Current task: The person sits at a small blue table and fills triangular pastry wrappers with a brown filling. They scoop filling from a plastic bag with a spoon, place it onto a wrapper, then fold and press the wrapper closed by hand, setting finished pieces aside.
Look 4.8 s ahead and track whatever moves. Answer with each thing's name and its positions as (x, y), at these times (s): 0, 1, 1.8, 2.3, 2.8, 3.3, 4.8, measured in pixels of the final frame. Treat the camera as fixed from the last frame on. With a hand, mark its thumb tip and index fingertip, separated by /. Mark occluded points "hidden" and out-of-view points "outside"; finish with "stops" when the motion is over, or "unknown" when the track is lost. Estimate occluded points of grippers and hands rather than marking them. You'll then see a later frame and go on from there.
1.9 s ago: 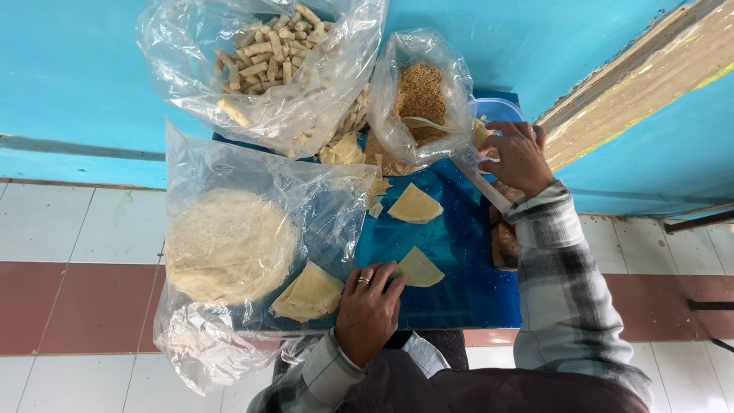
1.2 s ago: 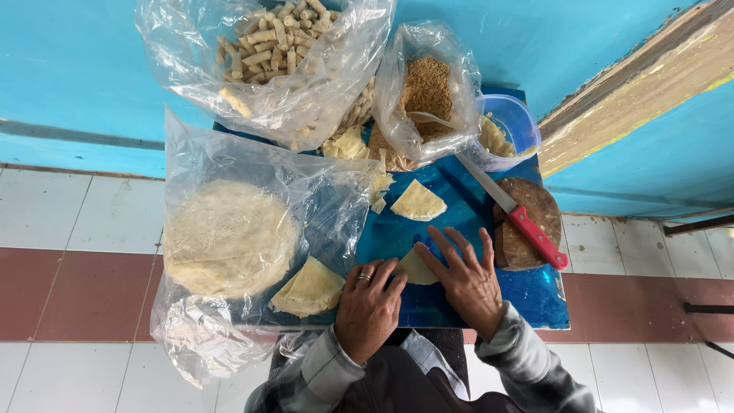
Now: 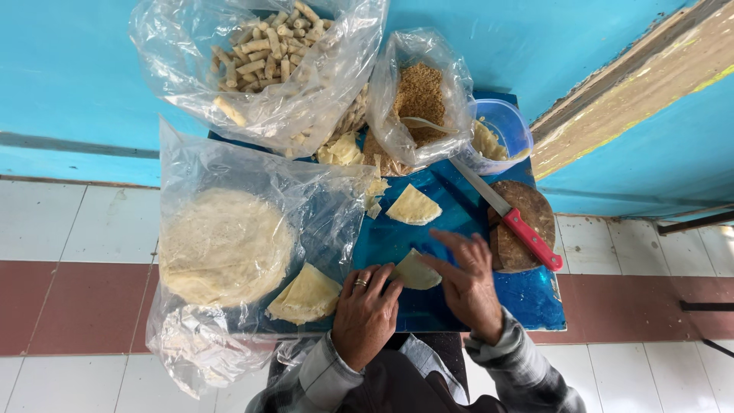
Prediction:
small pale plastic spoon: (423, 123) (417, 128) (412, 130) (444, 125) (444, 146) (423, 266) (414, 135)
left hand: (396, 297)/(398, 279) (397, 299)/(400, 279) (392, 296)/(396, 276) (392, 292)/(396, 277) (391, 291)/(396, 275) (401, 278)/(399, 245) (395, 280)/(390, 269)
right hand: (443, 274)/(416, 263) (428, 119)/(425, 118) (420, 109)/(426, 118) (461, 123)/(462, 121) (464, 148)/(465, 143) (443, 268)/(438, 258) (433, 114)/(427, 121)

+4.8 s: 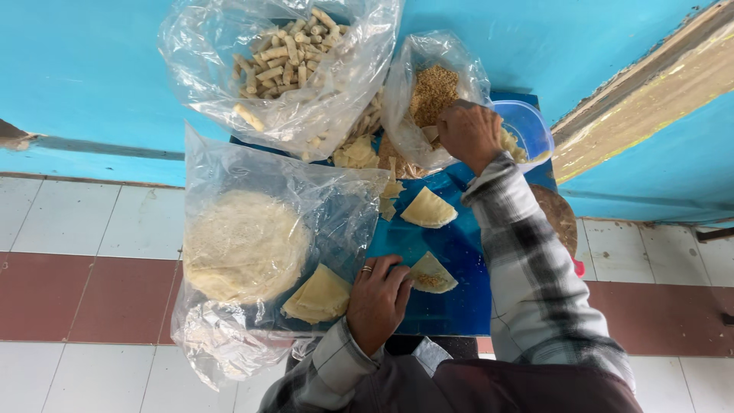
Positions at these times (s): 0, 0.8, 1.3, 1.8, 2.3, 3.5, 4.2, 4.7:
small pale plastic spoon: (432, 137) (445, 268) (466, 230) (433, 108) stops
right hand: (451, 115)/(446, 123) (464, 274)/(459, 261) (489, 247)/(484, 237) (463, 207)/(463, 197) (447, 285)/(453, 274) (443, 281)/(448, 276) (427, 293)/(426, 277) (424, 273)/(429, 265)

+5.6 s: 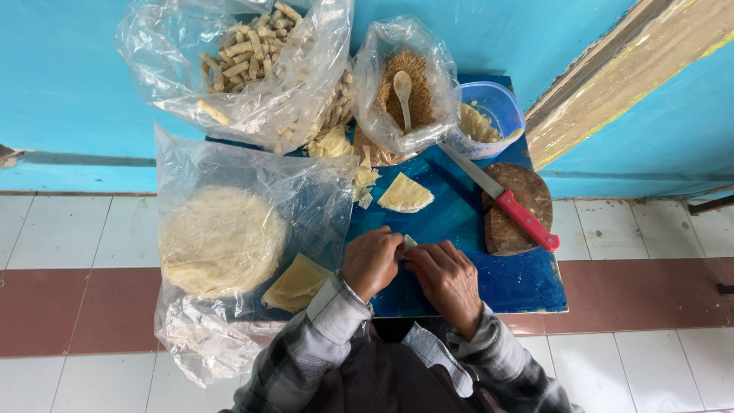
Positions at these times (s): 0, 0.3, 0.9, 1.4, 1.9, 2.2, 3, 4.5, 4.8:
triangular pastry wrapper: (407, 245) (406, 242) (407, 243) (404, 238) (423, 189) (362, 0) hidden hidden hidden
triangular pastry wrapper: hidden hidden hidden hidden hidden hidden (399, 195) (407, 245) (407, 245)
left hand: (394, 251)/(398, 248) (400, 251)/(399, 249) (397, 248)/(398, 247) (401, 244)/(399, 229) (395, 252)/(405, 232) (407, 257)/(413, 240) (401, 245)/(401, 216) (397, 277)/(398, 256) (398, 274)/(398, 256)
right hand: (410, 263)/(412, 253) (409, 250)/(410, 244) (416, 250)/(416, 246) (421, 264)/(410, 236) (429, 203)/(430, 198) (382, 34)/(379, 8) (407, 193)/(408, 189) (489, 136)/(478, 132) (497, 145)/(489, 135)

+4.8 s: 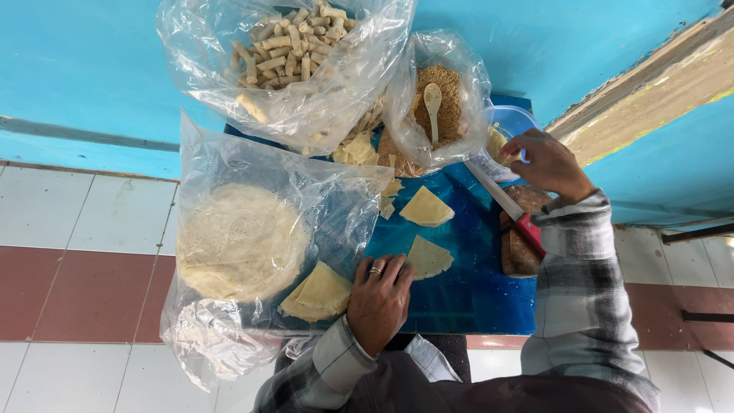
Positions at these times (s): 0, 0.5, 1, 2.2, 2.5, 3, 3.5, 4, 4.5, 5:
small pale plastic spoon: (434, 109) (434, 109) (434, 109) (434, 109) (434, 109) (434, 109) (434, 109) (430, 105) (430, 130) (454, 123)
right hand: (511, 164)/(503, 154) (500, 174)/(503, 163) (509, 175)/(509, 157) (460, 255)/(438, 235) (448, 261)/(420, 237) (465, 269)/(438, 259) (473, 269)/(444, 251) (420, 126)/(445, 132) (451, 109)/(449, 120) (475, 119)/(473, 123)

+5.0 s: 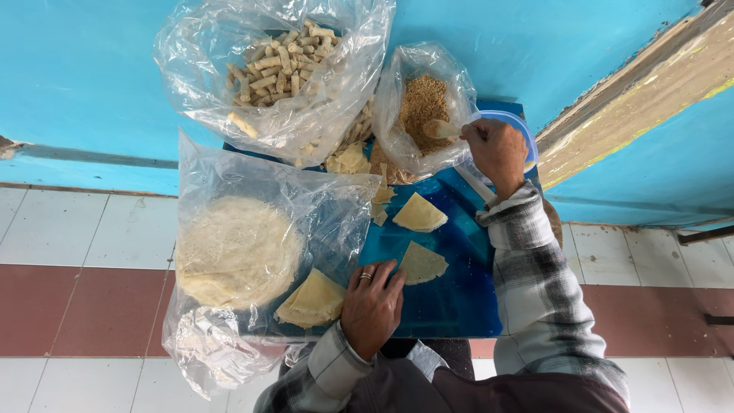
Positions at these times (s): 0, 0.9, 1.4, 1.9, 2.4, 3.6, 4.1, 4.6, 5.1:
small pale plastic spoon: (446, 131) (447, 213) (434, 258) (433, 266) (421, 140) (434, 265) (450, 142) (432, 145) (432, 145)
left hand: (400, 290)/(401, 271) (397, 281)/(398, 264) (411, 272)/(405, 241) (407, 277)/(401, 252) (410, 282)/(407, 265) (395, 278)/(387, 263) (398, 280)/(390, 279) (399, 275)/(391, 277) (408, 280)/(404, 265)
right hand: (467, 126)/(466, 130) (471, 212)/(469, 208) (451, 260)/(450, 248) (456, 267)/(452, 253) (430, 114)/(434, 118) (464, 277)/(450, 256) (469, 152)/(464, 142) (446, 245)/(450, 246) (430, 272)/(436, 257)

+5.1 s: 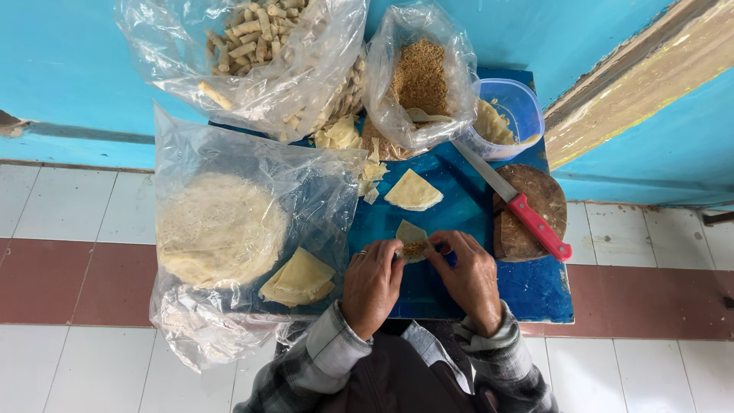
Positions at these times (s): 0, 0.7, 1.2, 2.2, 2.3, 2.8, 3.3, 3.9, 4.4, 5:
triangular pastry wrapper: (412, 243) (407, 238) (404, 235) (403, 230) (402, 229) (407, 231) (401, 226) (412, 241) (386, 285) hidden
left hand: (403, 260)/(399, 245) (401, 262)/(404, 251) (401, 241)/(398, 238) (399, 228)/(393, 231) (397, 229)/(394, 230) (397, 235)/(395, 232) (392, 230)/(394, 224) (405, 239)/(400, 237) (396, 284)/(388, 281) (279, 301)/(275, 292)
right hand: (427, 251)/(434, 237) (420, 267)/(415, 245) (409, 244)/(413, 233) (412, 243)/(413, 229) (410, 241)/(410, 236) (413, 246)/(415, 228) (414, 236)/(408, 225) (418, 252)/(418, 237) (398, 287)/(393, 266) (311, 258)/(296, 241)

